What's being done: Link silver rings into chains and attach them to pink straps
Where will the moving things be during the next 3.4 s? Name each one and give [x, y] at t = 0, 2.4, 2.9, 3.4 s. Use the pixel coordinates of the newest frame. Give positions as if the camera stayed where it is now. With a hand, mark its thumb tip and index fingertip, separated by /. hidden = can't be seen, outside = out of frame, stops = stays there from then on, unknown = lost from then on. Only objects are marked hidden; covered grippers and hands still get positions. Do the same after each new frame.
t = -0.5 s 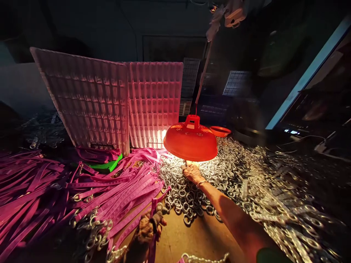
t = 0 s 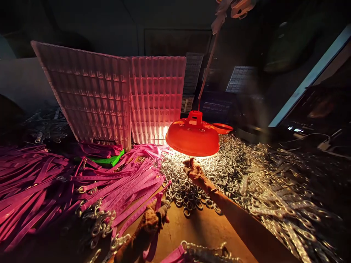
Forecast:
pink strap with metal clasp: [154, 238] hidden [157, 253] [155, 262]
silver ring: hidden [176, 185] [173, 195] [170, 198]
right hand: [184, 167]/[182, 164] [178, 182]/[179, 182] [173, 200]/[169, 196] [171, 200]/[173, 204]

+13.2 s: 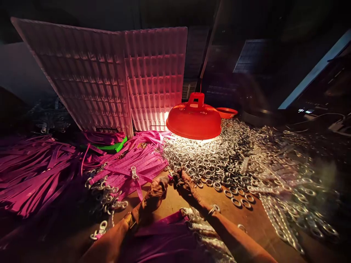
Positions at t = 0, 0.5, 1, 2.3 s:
pink strap with metal clasp: [139, 190] [138, 192] [136, 195] [135, 232]
silver ring: [174, 174] [174, 178] [173, 182] hidden

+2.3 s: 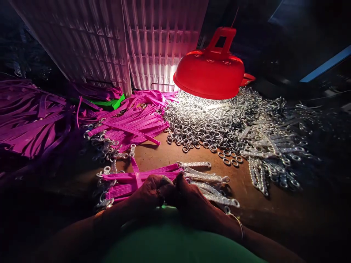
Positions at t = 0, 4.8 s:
left hand: [178, 187]/[174, 197] [167, 142]/[168, 147]
right hand: [170, 193]/[174, 194] [185, 121]/[183, 121]

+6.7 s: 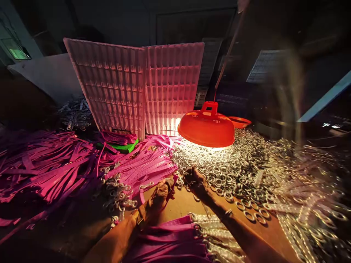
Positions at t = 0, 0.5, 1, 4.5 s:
silver ring: [185, 175] [182, 177] [178, 178] hidden
left hand: [174, 182]/[173, 188] [177, 181]/[172, 190] [179, 189]/[176, 194] unknown
right hand: [186, 171]/[187, 178] [181, 182]/[183, 185] [178, 183]/[179, 186] [198, 175]/[193, 175]

